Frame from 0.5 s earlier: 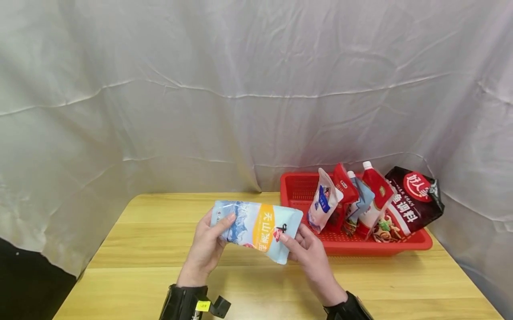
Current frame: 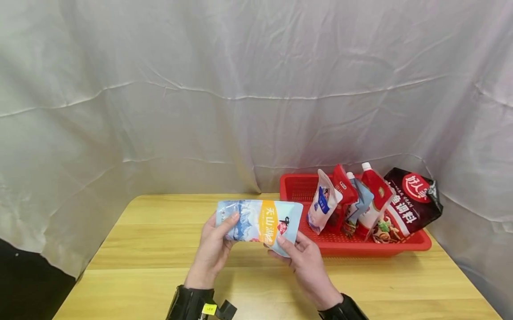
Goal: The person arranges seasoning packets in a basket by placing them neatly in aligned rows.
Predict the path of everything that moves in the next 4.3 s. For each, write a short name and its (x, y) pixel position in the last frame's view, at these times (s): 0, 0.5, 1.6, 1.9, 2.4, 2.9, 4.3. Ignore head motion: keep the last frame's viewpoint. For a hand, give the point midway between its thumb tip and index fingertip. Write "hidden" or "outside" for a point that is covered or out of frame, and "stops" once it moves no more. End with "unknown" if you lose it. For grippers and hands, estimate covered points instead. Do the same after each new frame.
light blue salt pouch with orange band: (261, 223) (264, 223) (269, 238) (271, 241) (271, 236) (272, 240) (281, 265)
left hand: (239, 212) (242, 214) (257, 240) (263, 244) (264, 240) (268, 246) (279, 266)
right hand: (280, 231) (287, 229) (291, 233) (294, 227) (295, 225) (294, 228) (299, 240)

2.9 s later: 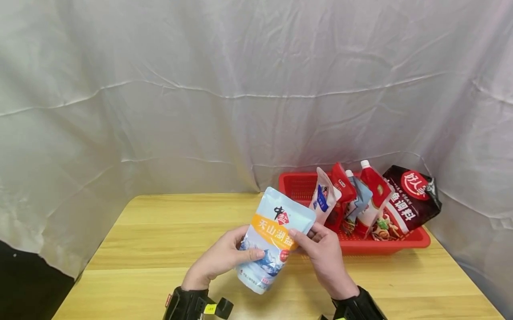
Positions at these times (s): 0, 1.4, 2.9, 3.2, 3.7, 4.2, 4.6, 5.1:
light blue salt pouch with orange band: (271, 239) (280, 264) (288, 221) (297, 196) (308, 182) (303, 190) (299, 194) (300, 201)
left hand: (267, 245) (278, 265) (267, 232) (267, 225) (284, 230) stops
right hand: (293, 226) (298, 239) (313, 200) (325, 178) (335, 165) (321, 171) (313, 176) (312, 184)

